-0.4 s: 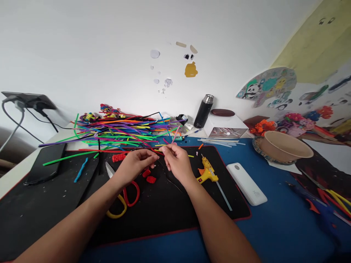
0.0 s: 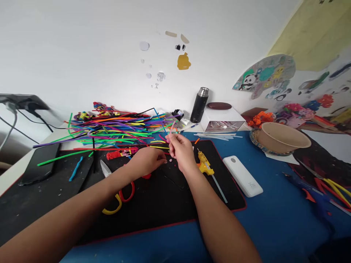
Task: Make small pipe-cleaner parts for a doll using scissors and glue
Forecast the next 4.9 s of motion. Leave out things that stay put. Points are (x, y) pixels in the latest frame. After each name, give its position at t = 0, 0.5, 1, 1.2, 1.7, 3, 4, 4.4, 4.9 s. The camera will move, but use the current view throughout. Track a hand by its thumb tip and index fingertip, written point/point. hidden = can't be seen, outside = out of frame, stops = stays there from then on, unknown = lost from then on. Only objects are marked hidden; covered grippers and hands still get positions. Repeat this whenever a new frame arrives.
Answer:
left hand: (165, 160)/(164, 162) (167, 160)/(166, 162) (166, 162)/(164, 163) (166, 160)/(163, 162) (166, 161)/(166, 162) (170, 156)/(171, 158) (165, 161)/(166, 160) stops

